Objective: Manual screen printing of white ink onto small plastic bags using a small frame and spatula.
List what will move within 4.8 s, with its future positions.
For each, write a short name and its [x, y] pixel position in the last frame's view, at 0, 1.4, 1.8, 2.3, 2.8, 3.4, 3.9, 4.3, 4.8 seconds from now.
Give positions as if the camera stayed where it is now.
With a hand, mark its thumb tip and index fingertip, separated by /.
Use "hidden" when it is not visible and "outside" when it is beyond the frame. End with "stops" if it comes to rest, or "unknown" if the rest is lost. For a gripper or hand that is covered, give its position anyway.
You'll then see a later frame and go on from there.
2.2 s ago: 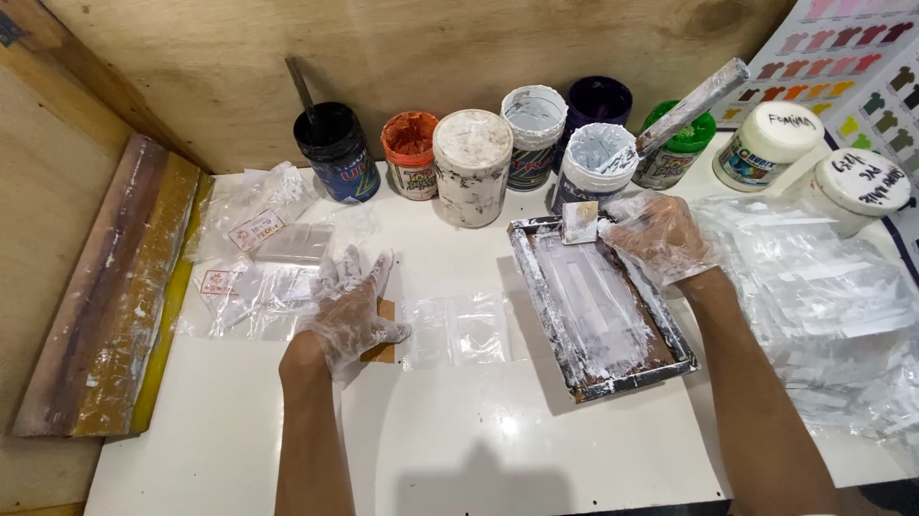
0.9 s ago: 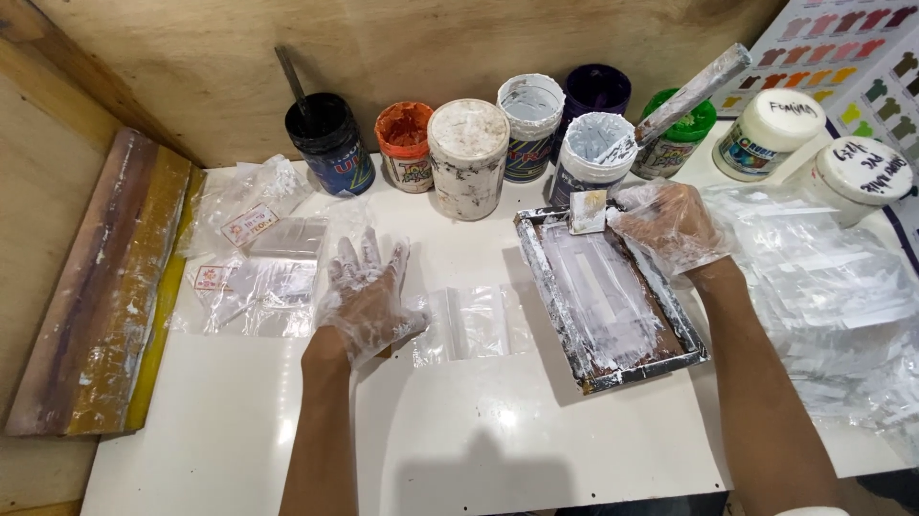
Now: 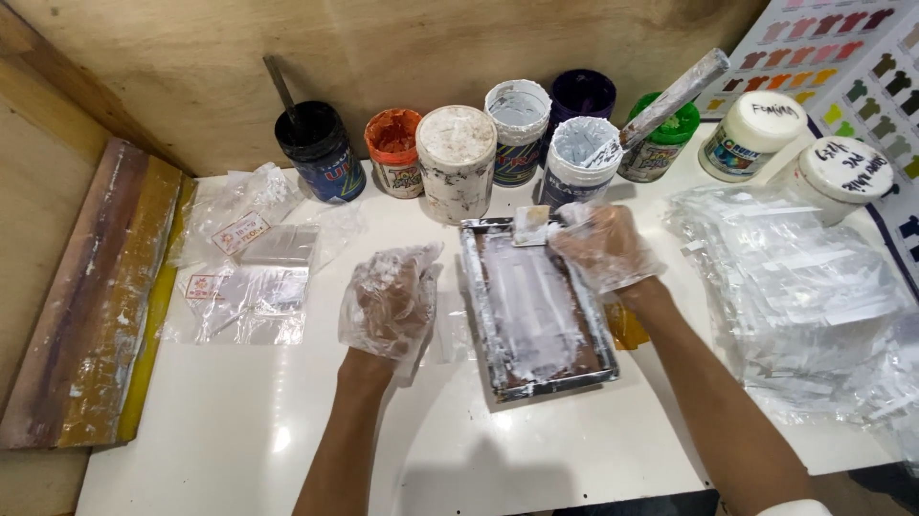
small ink-stained screen printing frame: [536, 307] [524, 277] [530, 288] [548, 314] [552, 324] [557, 323] [562, 327] [565, 324] [555, 326]
small square ink spatula: [531, 225] [532, 191] [527, 205] [541, 239] [556, 247] [558, 255] [570, 249] [562, 265] [576, 261]
left hand: [420, 293]/[392, 223] [463, 249]/[456, 250] [471, 260]/[457, 261] [490, 314]/[482, 316] [489, 347]/[487, 320] [529, 316]/[497, 289] [517, 316]/[501, 282] [521, 302]/[506, 267] [517, 293]/[490, 269]
right hand: [558, 237]/[562, 243] [586, 239]/[587, 248] [575, 239]/[586, 240] [583, 257]/[593, 253] [579, 236]/[566, 243] [567, 250]/[571, 240] [571, 236]/[567, 235] [583, 249]/[574, 246] [573, 254]/[567, 254]

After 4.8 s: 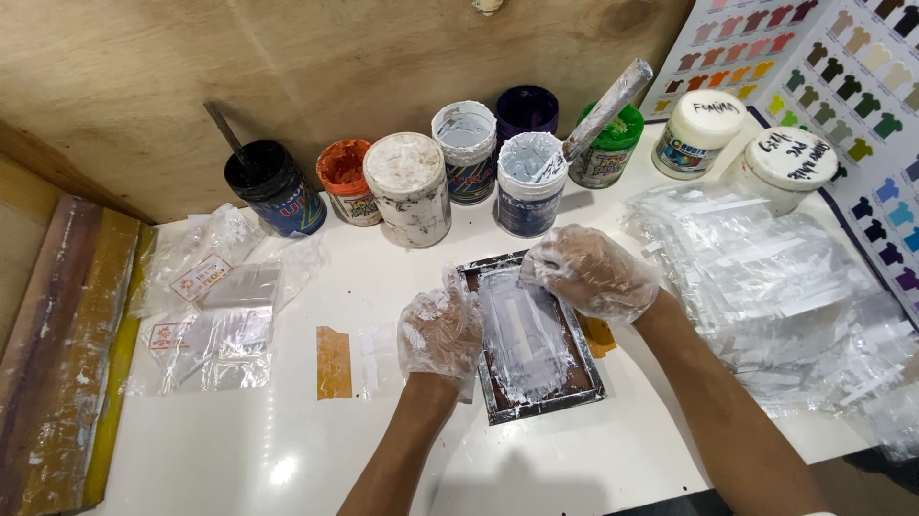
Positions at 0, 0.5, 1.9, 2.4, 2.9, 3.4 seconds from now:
small square ink spatula: [530, 272] [526, 271] [500, 283] [492, 287] [500, 316] [519, 327]
left hand: [488, 307]/[460, 285] [467, 323]/[450, 274] [498, 330]/[472, 293] [484, 336]/[473, 304] [487, 325]/[481, 304] [482, 331]/[473, 303]
right hand: [526, 265]/[522, 265] [534, 280]/[540, 268] [524, 290]/[526, 295] [507, 300]/[512, 298] [511, 326]/[515, 339] [539, 338]/[544, 337]

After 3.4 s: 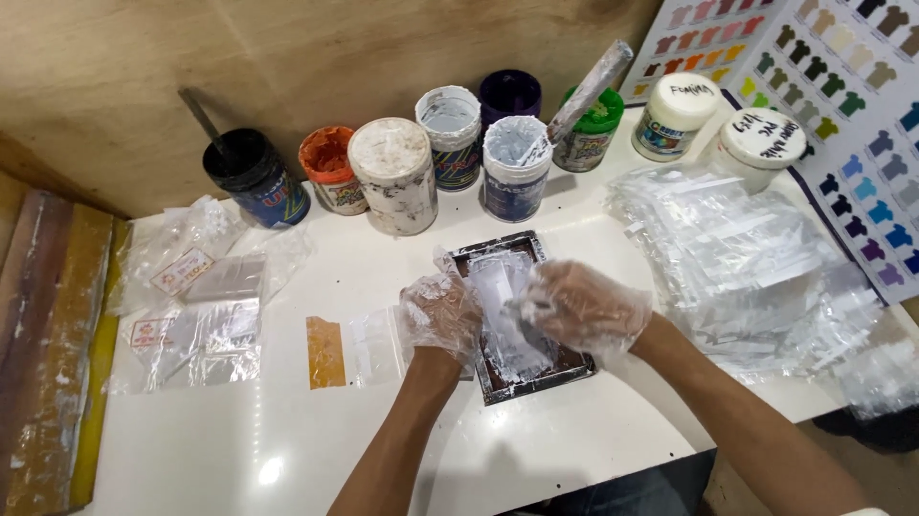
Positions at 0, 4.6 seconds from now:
small square ink spatula: [514, 311] [514, 259]
left hand: [476, 318]/[466, 291] [482, 297]/[446, 258]
right hand: [534, 321]/[539, 321] [543, 249]/[536, 259]

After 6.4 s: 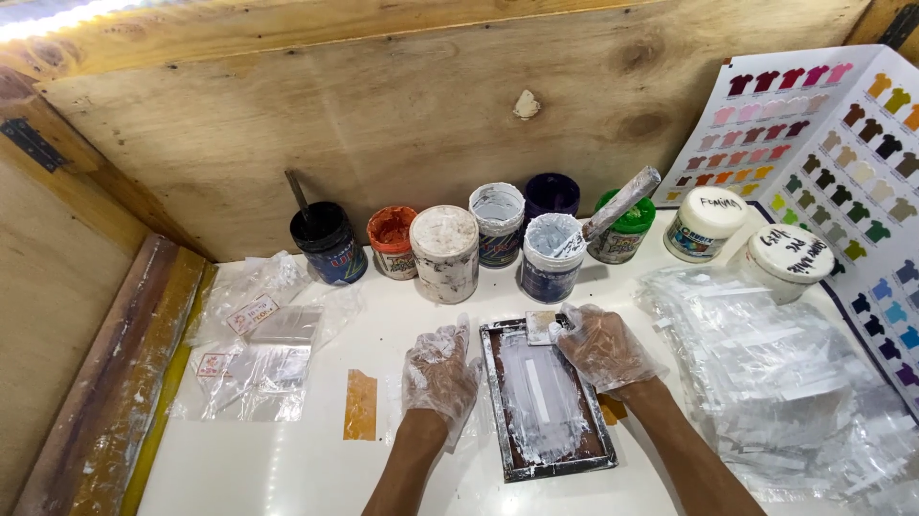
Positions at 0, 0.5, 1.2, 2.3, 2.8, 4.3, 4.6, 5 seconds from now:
small ink-stained screen printing frame: [546, 396] [562, 378] [628, 368] outside [494, 508] stops
small square ink spatula: [541, 328] [563, 311] [617, 283] [413, 480] [419, 486] stops
left hand: [484, 358]/[459, 333] [487, 359]/[466, 330] [482, 353]/[463, 323] [372, 338]/[381, 314] [401, 332]/[402, 316] [457, 355]/[473, 369] [390, 316]/[398, 349] [412, 309]/[421, 303]
right hand: [558, 336]/[575, 344] [578, 322]/[586, 330] [618, 309]/[631, 302] [438, 422]/[430, 428] [436, 412]/[431, 409] [529, 257]/[539, 294] [537, 256]/[525, 264] [489, 333]/[484, 326]

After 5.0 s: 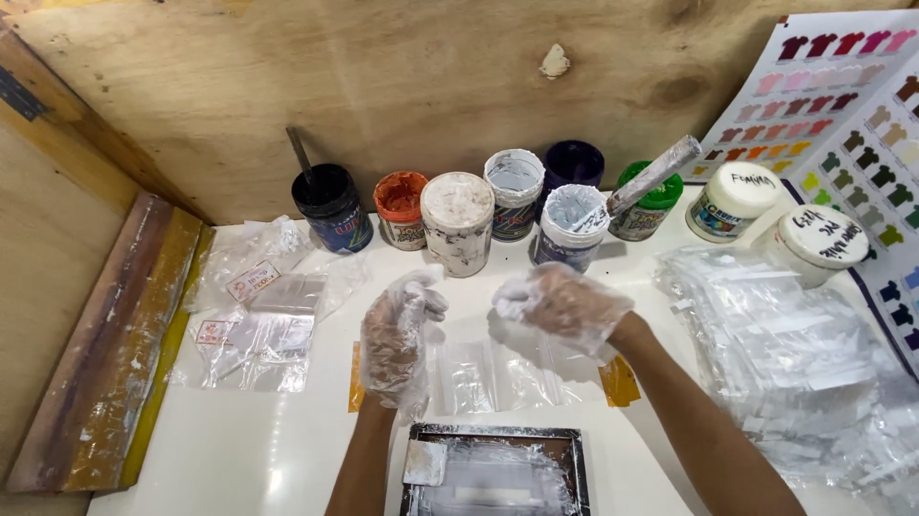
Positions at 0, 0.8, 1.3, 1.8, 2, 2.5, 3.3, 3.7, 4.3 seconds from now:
strip of clear plastic bags: [500, 378] [500, 372] [506, 377] [529, 385] [565, 357] [659, 314] [678, 327] [667, 333] [758, 289]
left hand: [420, 285]/[429, 278] [473, 337]/[473, 310] [475, 331]/[481, 299] [505, 327]/[526, 315] [603, 302]/[645, 267] [692, 235]/[709, 168] [698, 259]/[680, 235] [716, 264]/[712, 230] [743, 301]/[683, 258]
right hand: [500, 312]/[495, 304] [507, 327]/[496, 322] [539, 317]/[538, 304] [490, 295]/[508, 288] [505, 308]/[517, 299] [581, 317]/[558, 308] [672, 281]/[608, 277] [675, 286]/[600, 281] [741, 275]/[748, 238]

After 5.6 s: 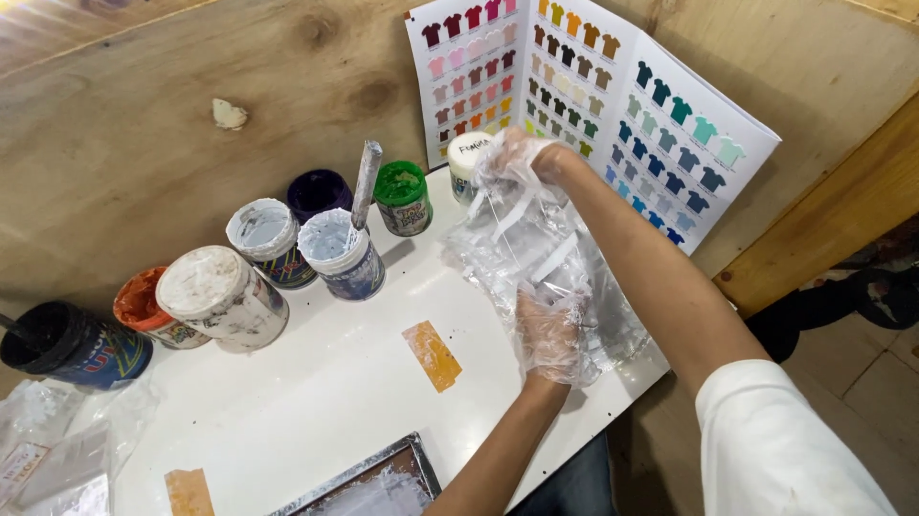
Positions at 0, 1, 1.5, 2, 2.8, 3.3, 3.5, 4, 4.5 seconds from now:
strip of clear plastic bags: [534, 244] [536, 254] [533, 280] stops
left hand: [598, 288]/[565, 282] [611, 305]/[551, 307] [601, 317]/[589, 319] [586, 351]/[588, 341] [194, 407]/[192, 425] [183, 405]/[183, 438] [160, 404]/[173, 417] [142, 421]/[170, 425] [78, 474]/[56, 457]
right hand: [475, 177]/[482, 165] [486, 176]/[497, 167] [479, 198]/[492, 170] [463, 176]/[463, 163] [292, 352]/[273, 333] [263, 401]/[237, 351] [275, 382]/[256, 296] [166, 381]/[154, 388] [194, 331]/[202, 361]

